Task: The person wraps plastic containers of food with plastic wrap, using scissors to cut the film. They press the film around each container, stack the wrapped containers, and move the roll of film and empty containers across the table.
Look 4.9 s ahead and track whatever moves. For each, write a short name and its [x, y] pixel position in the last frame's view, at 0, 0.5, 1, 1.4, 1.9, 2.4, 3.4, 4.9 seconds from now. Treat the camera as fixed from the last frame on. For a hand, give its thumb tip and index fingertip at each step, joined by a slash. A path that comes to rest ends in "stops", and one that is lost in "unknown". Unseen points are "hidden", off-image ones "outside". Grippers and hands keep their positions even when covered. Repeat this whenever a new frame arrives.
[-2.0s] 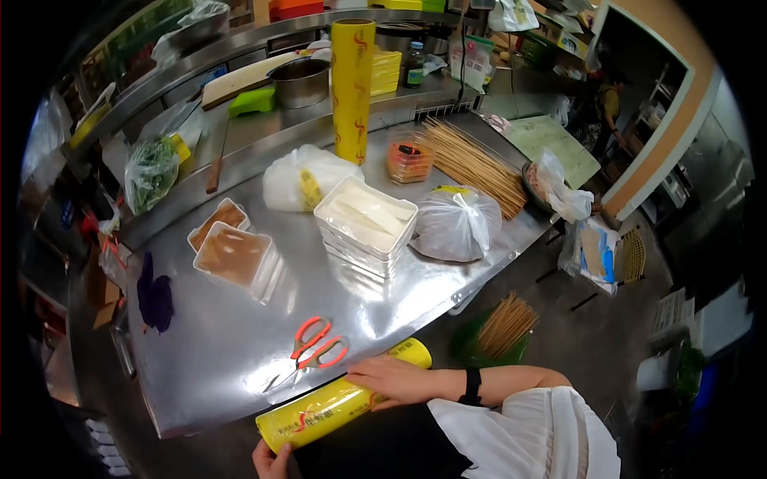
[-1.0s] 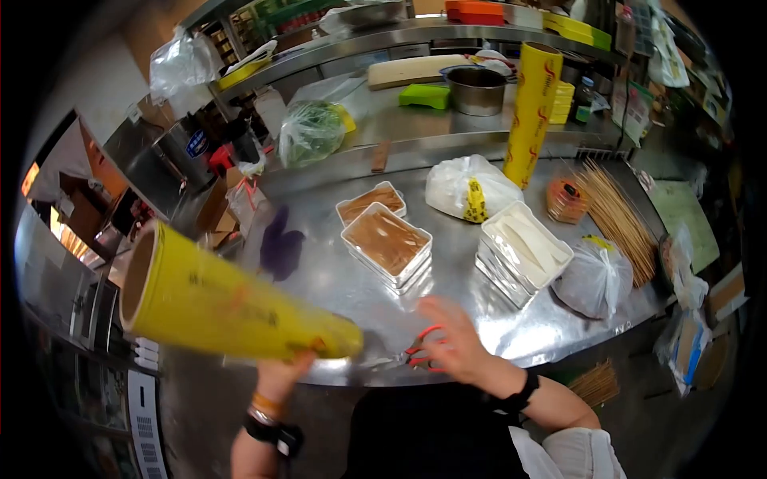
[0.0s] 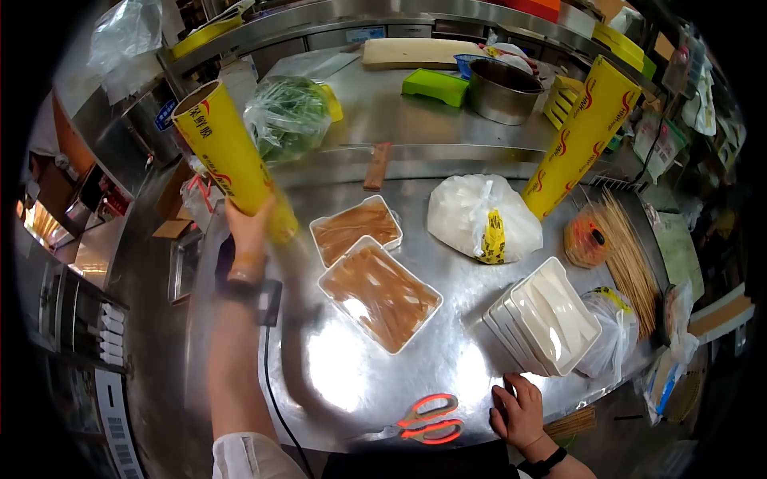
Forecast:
yellow plastic wrap roll: [235, 162] [242, 185] stops
wrapped tray of brown strips: [355, 228] [363, 225] [272, 296] [250, 382] [420, 478] [410, 402] [387, 314] [376, 317]
stack of trays of brown strips: [379, 295] [379, 295] [379, 295] [379, 295] [379, 295] [379, 295] [379, 295] [381, 328]
left hand: [269, 199]/[240, 193] [348, 264]/[335, 205] [276, 343]/[232, 285] [257, 428]/[195, 369] outside/[366, 461] [369, 457]/[347, 384] [339, 355]/[353, 264] [311, 295]/[331, 268]
right hand: [495, 412]/[499, 390] [496, 412]/[501, 389] [499, 415]/[503, 394] [502, 419]/[506, 401] [483, 463]/[466, 429] [508, 442]/[510, 417] [510, 409]/[514, 394] [443, 306]/[434, 281]

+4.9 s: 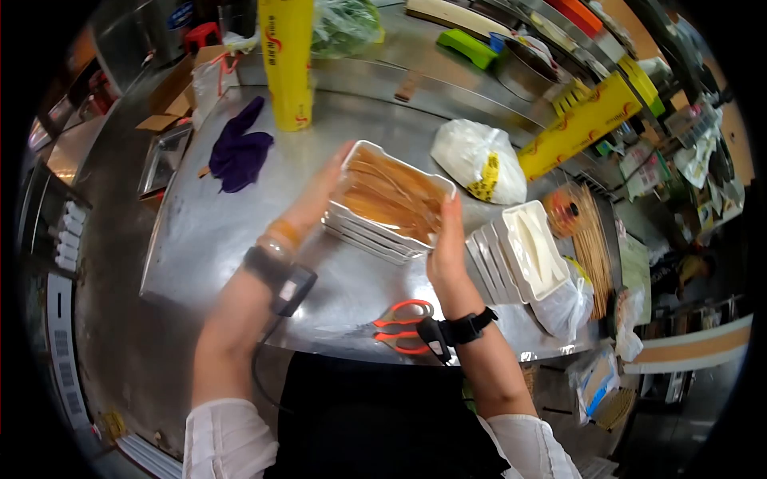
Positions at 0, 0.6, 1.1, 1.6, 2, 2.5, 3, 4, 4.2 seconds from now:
orange-handled scissors: [388, 328] [388, 328] [388, 328] [388, 328] [388, 328] [388, 328] [388, 328] [388, 328] [381, 307]
left hand: [341, 155]/[358, 144] [331, 142]/[354, 131] [329, 148]/[351, 138] [323, 148]/[350, 139] [334, 147]/[360, 143] [318, 156]/[346, 146] [321, 157]/[350, 151] [366, 318]/[364, 286] [358, 328]/[373, 312]
right hand: [452, 200]/[442, 184] [447, 192]/[440, 177] [439, 194]/[434, 178] [440, 199]/[440, 185] [450, 199]/[429, 189] [451, 190]/[428, 179] [447, 196]/[429, 185] [433, 342]/[449, 299] [426, 344]/[428, 317]

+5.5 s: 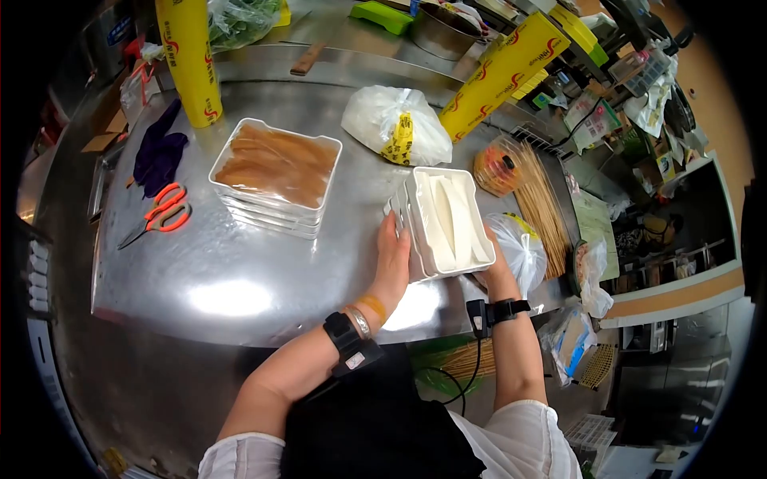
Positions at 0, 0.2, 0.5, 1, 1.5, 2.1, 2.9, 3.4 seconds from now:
stack of trays of white strips: [443, 224] [437, 222] [407, 253] [415, 249] [406, 247] [407, 250] [418, 245] [413, 245]
left hand: [406, 231]/[394, 212] [403, 233]/[390, 213] [362, 266]/[357, 238] [381, 278]/[363, 236] [365, 277]/[351, 238] [348, 262]/[343, 232] unknown
right hand: [468, 224]/[455, 217] [457, 233]/[444, 225] [444, 261]/[425, 248] [471, 243]/[437, 231] [457, 242]/[429, 231] [471, 246]/[436, 237] [462, 255]/[435, 245] [462, 248]/[434, 236]

